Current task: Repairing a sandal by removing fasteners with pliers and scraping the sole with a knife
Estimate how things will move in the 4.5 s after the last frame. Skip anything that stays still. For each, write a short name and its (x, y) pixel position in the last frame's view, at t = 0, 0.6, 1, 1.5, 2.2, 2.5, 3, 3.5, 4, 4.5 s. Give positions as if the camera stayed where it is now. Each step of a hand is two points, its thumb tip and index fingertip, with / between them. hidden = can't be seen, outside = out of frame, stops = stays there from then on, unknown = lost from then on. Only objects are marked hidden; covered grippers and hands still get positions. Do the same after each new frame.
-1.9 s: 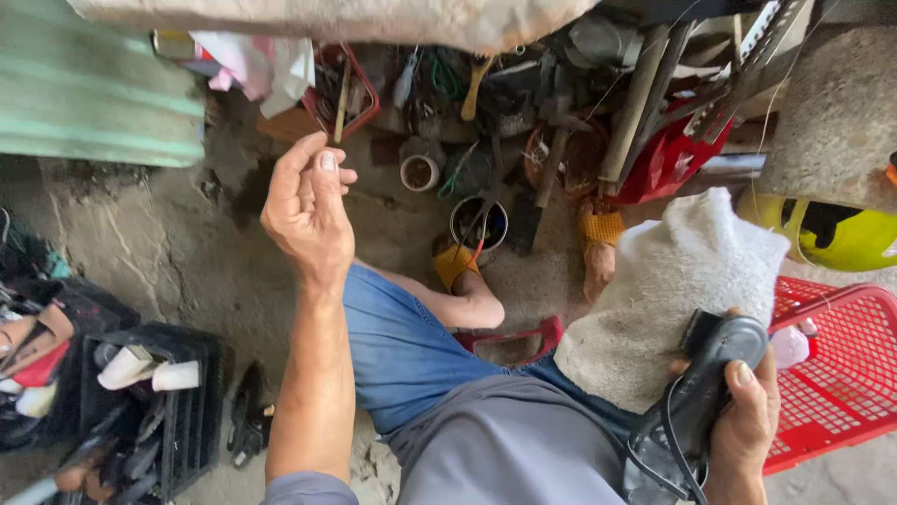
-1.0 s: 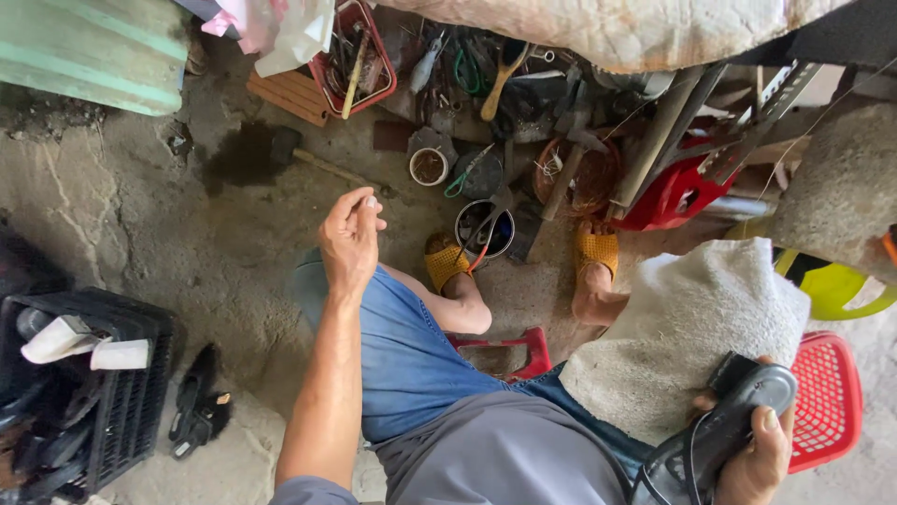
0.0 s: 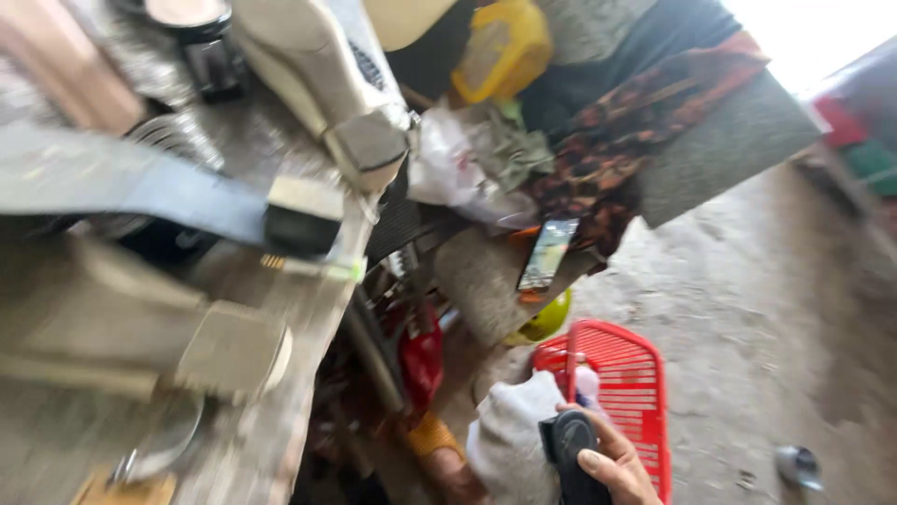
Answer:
black strappy sandal: (575, 460) (573, 458) (574, 472) outside outside outside outside outside outside outside
left hand: (339, 361)/(336, 358) (406, 376)/(399, 374) (475, 391)/(461, 393) outside outside outside outside outside outside outside
right hand: (582, 459)/(567, 411) (574, 451)/(560, 405) (574, 453)/(561, 407) (564, 477)/(550, 423) outside outside outside outside outside outside

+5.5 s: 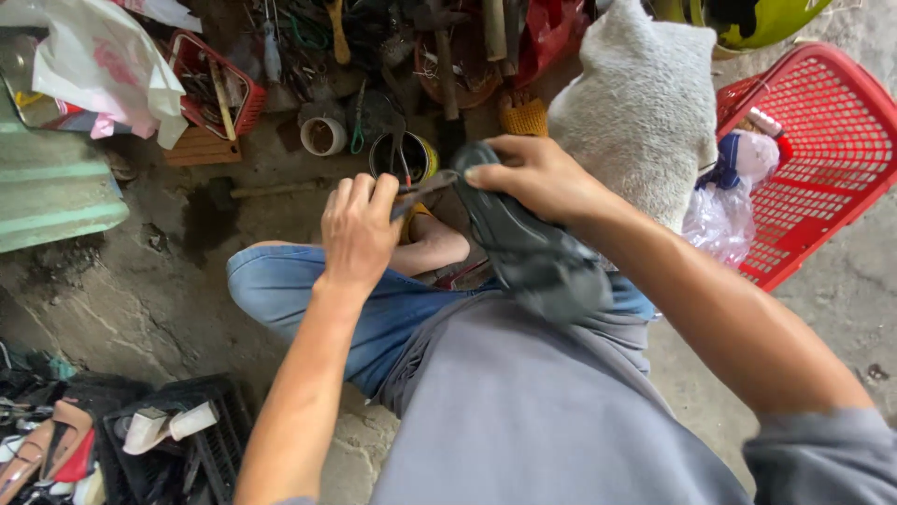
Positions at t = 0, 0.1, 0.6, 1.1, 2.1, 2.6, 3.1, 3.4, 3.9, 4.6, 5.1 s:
black strappy sandal: (526, 236) (504, 223) (501, 219) (503, 223) (492, 222) (550, 240) (637, 226) (640, 205) (638, 207) (624, 211) (616, 176)
gray-handled cutting pliers: (418, 194) (412, 191) (426, 201) (426, 202) (401, 196) (346, 182) (322, 144) (314, 148) (375, 160) (382, 160) (389, 159)
cobbler's hammer pliers with red handle tip: (398, 151) (398, 151) (398, 151) (398, 151) (398, 151) (398, 151) (398, 151) (398, 151) (398, 151) (389, 135) (599, 127)
left hand: (402, 204)/(387, 194) (403, 211)/(391, 198) (416, 221)/(410, 207) (409, 219)/(409, 205) (413, 211)/(423, 217) (359, 188)/(363, 205) (333, 149)/(320, 156) (335, 154)/(314, 158) (380, 158)/(364, 154) (398, 149)/(390, 150) (555, 186)/(574, 127)
right hand: (455, 179)/(467, 150) (445, 172)/(458, 148) (448, 187)/(463, 164) (453, 185)/(468, 165) (444, 170)/(453, 138) (528, 183)/(501, 127) (662, 157)/(677, 145) (673, 140)/(688, 127) (676, 136)/(688, 124) (646, 170)/(683, 114) (627, 128)/(665, 68)

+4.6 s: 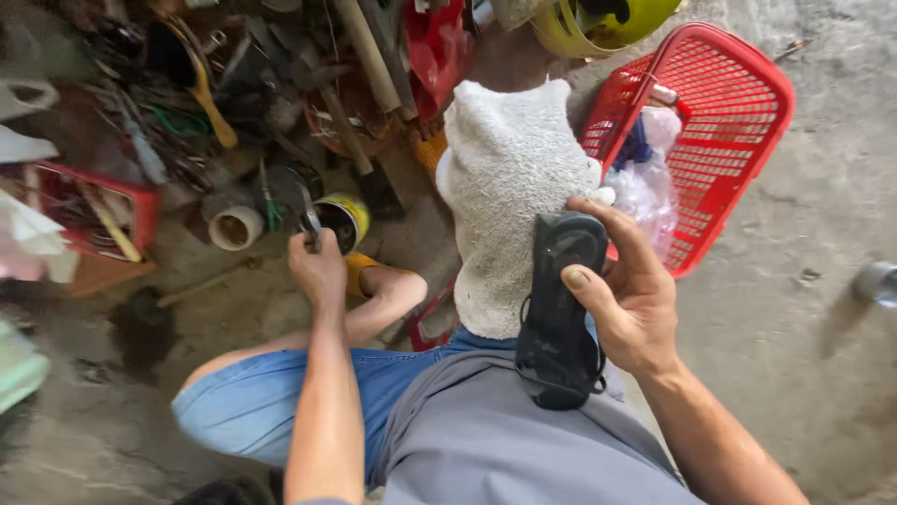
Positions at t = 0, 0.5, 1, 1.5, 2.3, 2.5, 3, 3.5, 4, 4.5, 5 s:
black strappy sandal: (563, 311) (547, 281) (560, 288) (560, 288) (497, 446) (493, 441) (508, 454) (412, 368) (314, 432) (291, 463) (262, 450)
cobbler's hammer pliers with red handle tip: (310, 220) (521, 277) (542, 253) (517, 416) (305, 361) (306, 385) (316, 390) (282, 382) (146, 455) outside (56, 482)
left hand: (324, 233)/(315, 235) (493, 343)/(494, 295) (516, 307)/(510, 266) (520, 471)/(486, 384) (431, 378)/(399, 373) (432, 395)/(404, 391) (453, 419)/(410, 405) (416, 375)/(397, 361) (330, 440)/(300, 416) (320, 474)/(266, 463) (295, 450)/(222, 437)
right hand: (573, 267)/(591, 202) (544, 233)/(563, 168) (553, 239)/(563, 177) (552, 238)/(564, 174) (457, 383)/(443, 324) (445, 363)/(440, 327) (488, 381)/(463, 344) (503, 265)/(496, 248) (436, 399)/(413, 314) (443, 390)/(412, 362) (435, 417)/(395, 386)

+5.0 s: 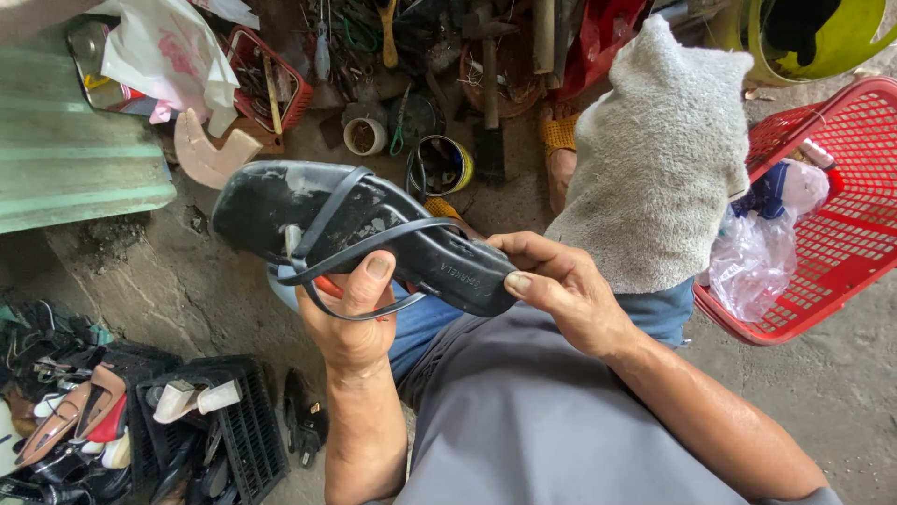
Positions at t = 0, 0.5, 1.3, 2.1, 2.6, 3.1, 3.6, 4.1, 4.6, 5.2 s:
black strappy sandal: (362, 238) (492, 137) (633, 213) (531, 149) (521, 155) (530, 153) (531, 156) (538, 164) (561, 189) (542, 204)
cobbler's hammer pliers with red handle tip: (231, 168) (312, 165) (408, 250) (398, 216) (384, 219) (387, 219) (389, 220) (382, 218) (359, 228) (370, 223)
left hand: (383, 256)/(336, 216) (404, 215)/(398, 203) (524, 296)/(471, 274) (470, 261)/(453, 243) (472, 267)/(443, 244) (484, 270)/(449, 248) (481, 271)/(450, 249) (464, 277)/(440, 249) (456, 296)/(423, 262) (467, 275)/(437, 255)
right hand: (510, 277)/(480, 248) (546, 257)/(511, 242) (528, 298)/(527, 225) (514, 282)/(497, 229) (523, 274)/(497, 226) (522, 264)/(503, 232) (509, 267)/(499, 245) (528, 277)/(503, 232) (526, 257)/(524, 191) (537, 245)/(527, 217)

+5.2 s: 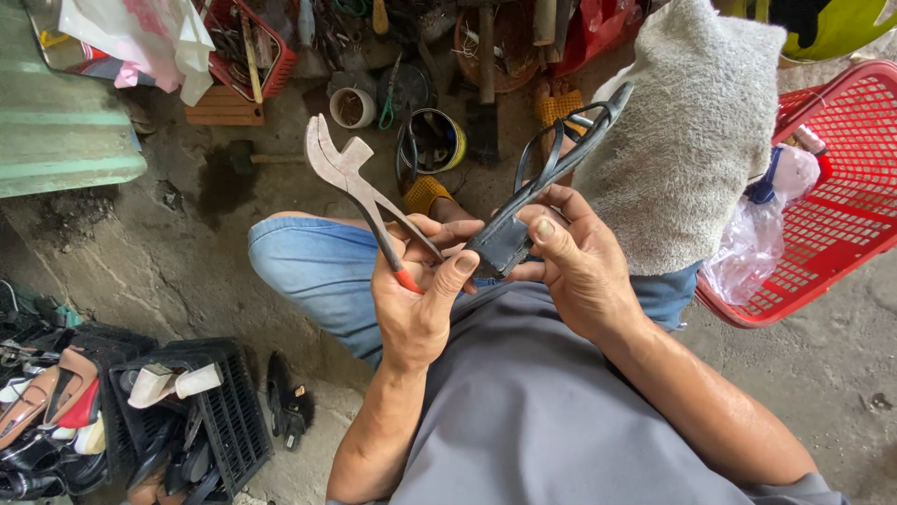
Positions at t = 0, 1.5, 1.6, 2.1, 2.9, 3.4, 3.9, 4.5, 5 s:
black strappy sandal: (549, 180) (808, 109) (771, 120) (488, 143) (461, 151) (303, 154) (135, 202) (156, 209) (164, 210)
cobbler's hammer pliers with red handle tip: (364, 196) (539, 205) (449, 233) (403, 235) (435, 254) (328, 250) (172, 245) (170, 239) (178, 240)
left hand: (469, 254)/(437, 233) (553, 255)/(552, 196) (526, 227)/(537, 212) (484, 273)/(465, 236) (501, 279)/(481, 249) (381, 253)/(364, 220) (191, 219)/(210, 225) (163, 216)/(195, 205) (170, 216)/(202, 206)
right hand: (542, 223)/(530, 194) (714, 136)/(731, 122) (681, 173)/(694, 151) (514, 281)/(501, 206) (535, 255)/(514, 236) (398, 236)/(381, 211) (314, 123)/(315, 111) (359, 114)/(351, 111) (347, 105)/(348, 101)

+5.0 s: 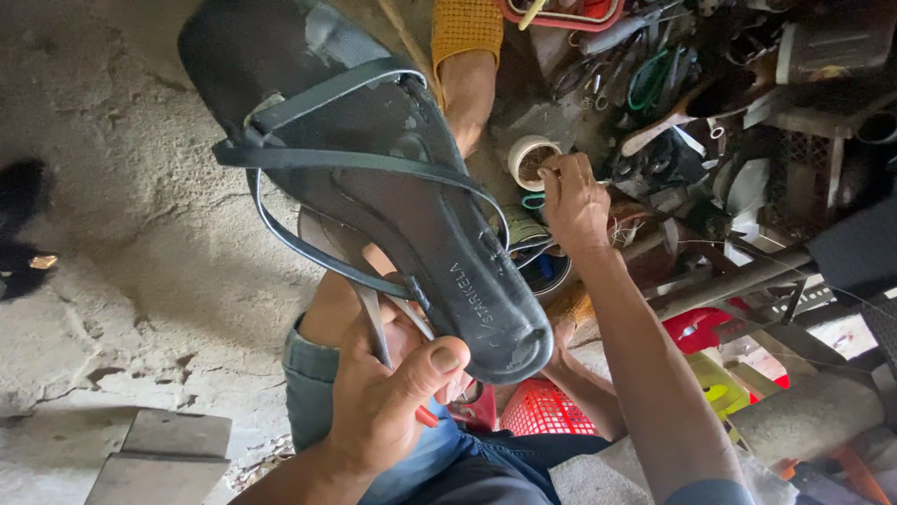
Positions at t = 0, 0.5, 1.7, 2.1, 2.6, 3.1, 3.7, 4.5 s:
black strappy sandal: (371, 189) (367, 187) (374, 191) (383, 188) (591, 326) outside outside outside
cobbler's hammer pliers with red handle tip: (362, 288) (364, 289) (373, 286) (382, 287) (501, 388) outside outside outside
left hand: (458, 344)/(425, 246) (457, 346)/(423, 244) (466, 348)/(436, 257) (478, 352)/(459, 309) (607, 468)/(564, 387) outside outside outside
right hand: (545, 172)/(549, 168) (544, 187)/(546, 177) (551, 177)/(551, 170) (571, 175)/(567, 174) (689, 406)/(690, 408) outside outside outside

